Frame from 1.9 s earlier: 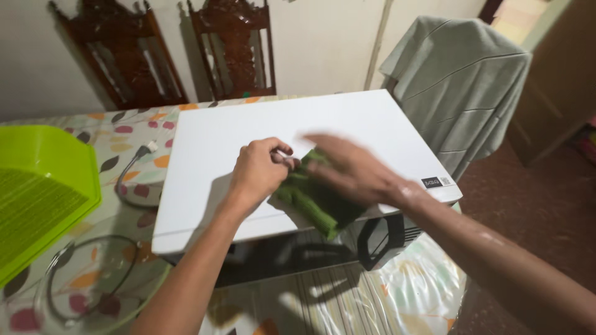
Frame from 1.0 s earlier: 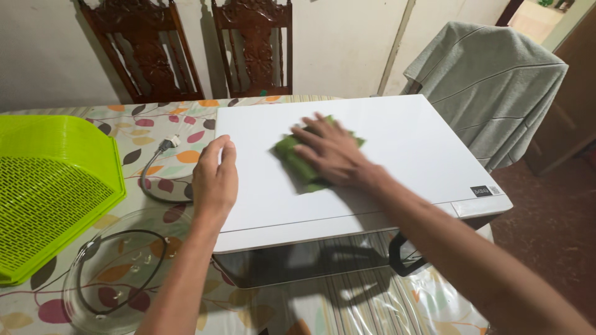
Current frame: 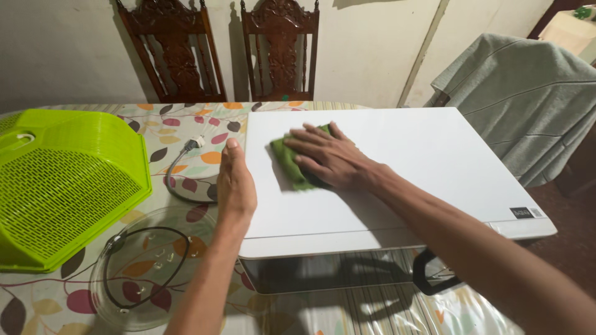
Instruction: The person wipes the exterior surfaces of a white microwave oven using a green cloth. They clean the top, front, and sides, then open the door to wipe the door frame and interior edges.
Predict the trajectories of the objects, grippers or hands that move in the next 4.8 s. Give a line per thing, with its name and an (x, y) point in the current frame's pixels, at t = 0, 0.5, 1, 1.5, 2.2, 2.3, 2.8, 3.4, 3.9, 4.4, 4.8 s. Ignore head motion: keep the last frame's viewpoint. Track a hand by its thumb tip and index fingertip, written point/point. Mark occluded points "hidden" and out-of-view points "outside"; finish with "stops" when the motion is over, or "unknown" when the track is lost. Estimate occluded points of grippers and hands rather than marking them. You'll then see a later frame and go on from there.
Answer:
green cloth: (305, 157) (314, 137) (423, 158) (419, 192) (497, 213) (507, 203) (517, 226) (517, 234) (523, 246) (517, 229) (492, 223)
left hand: (231, 140)/(231, 140) (271, 151)/(256, 142) (294, 162)/(275, 148) (294, 153)/(288, 152) (431, 207)/(405, 182) (452, 214)/(424, 181) (470, 228)/(478, 192) (486, 236)/(495, 203) (479, 236)/(492, 206) (471, 233)/(478, 204) (411, 216)/(417, 190)
right hand: (296, 161)/(283, 141) (301, 134)/(289, 123) (405, 174)/(399, 158) (405, 194)/(387, 167) (494, 212)/(482, 187) (521, 205)/(509, 182) (496, 245)/(544, 221) (506, 255)/(541, 236) (516, 255)/(546, 241) (503, 241)/(525, 213) (474, 230)/(479, 204)

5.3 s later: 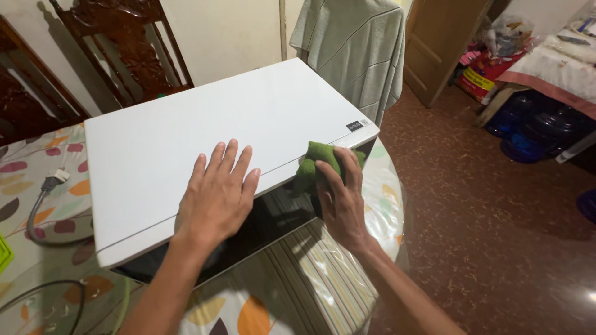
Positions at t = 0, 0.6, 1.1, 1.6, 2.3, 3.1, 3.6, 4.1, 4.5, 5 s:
green cloth: (325, 166) (333, 213) (331, 217) (338, 199) (331, 173) (160, 265) (247, 221) (261, 215) (292, 204) (247, 240)
left hand: (256, 174)/(245, 147) (280, 203)/(261, 172) (280, 204)/(262, 175) (285, 205)/(264, 177) (252, 216)/(245, 188) (64, 301)/(83, 280) (107, 272)/(100, 246) (80, 260)/(98, 222) (91, 259)/(102, 220) (92, 261)/(106, 221)
right hand: (321, 186)/(320, 165) (337, 210)/(348, 187) (330, 216)/(342, 193) (340, 201)/(350, 178) (321, 184)/(318, 159) (146, 304)/(93, 281) (229, 229)/(240, 189) (260, 214)/(268, 189) (285, 221)/(306, 190) (250, 249)/(258, 227)

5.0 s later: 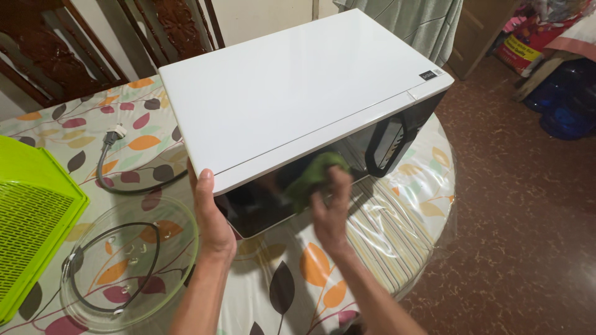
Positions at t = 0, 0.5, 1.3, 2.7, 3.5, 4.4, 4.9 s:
green cloth: (315, 180) (291, 207) (291, 217) (260, 217) (303, 172) (296, 156) (264, 163)
left hand: (207, 174)/(203, 148) (205, 177)/(216, 159) (195, 192)/(214, 167) (198, 203)/(212, 181) (197, 195)/(231, 188) (194, 181)/(204, 164) (197, 176)/(198, 155)
right hand: (317, 189)/(327, 167) (291, 219)/(304, 195) (293, 221)/(306, 201) (260, 236)/(247, 223) (296, 193)/(291, 174) (278, 186)/(275, 156) (242, 196)/(227, 161)

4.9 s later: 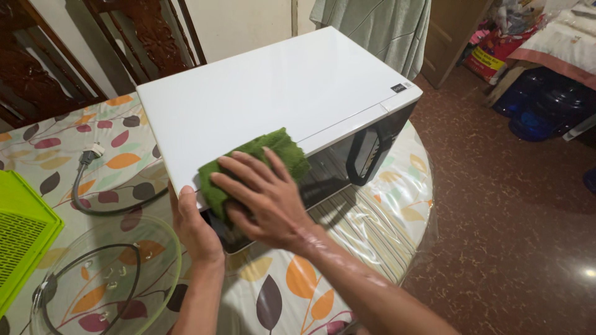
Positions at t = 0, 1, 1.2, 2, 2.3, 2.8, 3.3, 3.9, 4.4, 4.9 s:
green cloth: (251, 173) (366, 115) (371, 108) (346, 97) (350, 88) (330, 57) (322, 39) (337, 38) (342, 43) (375, 67)
left hand: (184, 190)/(184, 169) (255, 152)/(233, 138) (274, 134)/(254, 122) (288, 116)/(256, 98) (288, 116)/(256, 100) (287, 102)/(255, 90) (302, 80)/(266, 71) stops
right hand: (230, 207)/(215, 173) (363, 108)/(353, 94) (357, 104)/(347, 88) (339, 103)/(320, 88) (342, 86)/(319, 75) (321, 67)/(303, 47) (314, 41)/(295, 33) (335, 41)/(310, 42) (341, 43)/(317, 39) (384, 64)/(363, 50)

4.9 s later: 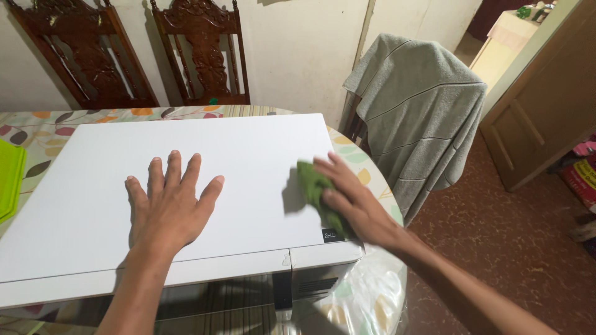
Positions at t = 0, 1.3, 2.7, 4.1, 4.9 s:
green cloth: (321, 195) (236, 159) (219, 188) (111, 161) (112, 136)
left hand: (219, 182)/(195, 158) (193, 154)/(175, 133) (250, 188)/(230, 158) (143, 151)/(118, 132) (140, 126)/(114, 109)
right hand: (329, 197)/(319, 166) (215, 170)/(204, 152) (284, 121)/(278, 107) (276, 130)/(276, 110) (273, 130)/(276, 110)

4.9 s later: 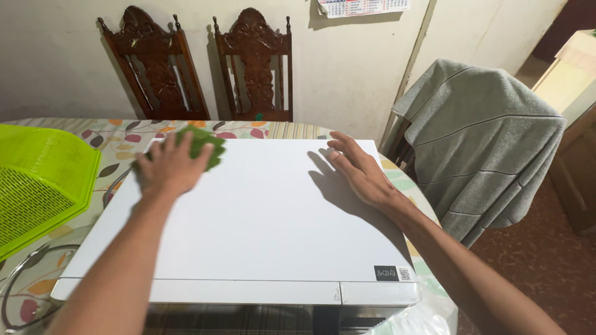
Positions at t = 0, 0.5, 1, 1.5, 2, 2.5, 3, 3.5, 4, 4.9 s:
green cloth: (184, 154) (182, 156) (307, 171) (180, 186) (296, 215) (179, 240) (176, 277) (99, 277) (195, 281) (246, 273)
left hand: (208, 145)/(187, 129) (212, 149)/(193, 135) (330, 182)/(319, 154) (213, 186)/(193, 160) (276, 197)/(288, 195) (54, 234)/(60, 223) (40, 225)/(98, 209) outside/(80, 213) (30, 243)/(102, 214) (162, 261)/(163, 226)
right hand: (333, 155)/(334, 134) (334, 151)/(334, 133) (350, 144)/(343, 130) (343, 145)/(337, 130) (297, 216)/(286, 179) (146, 276)/(150, 226) (164, 332)/(153, 290) outside/(51, 307) (169, 333)/(154, 287) (212, 292)/(229, 250)

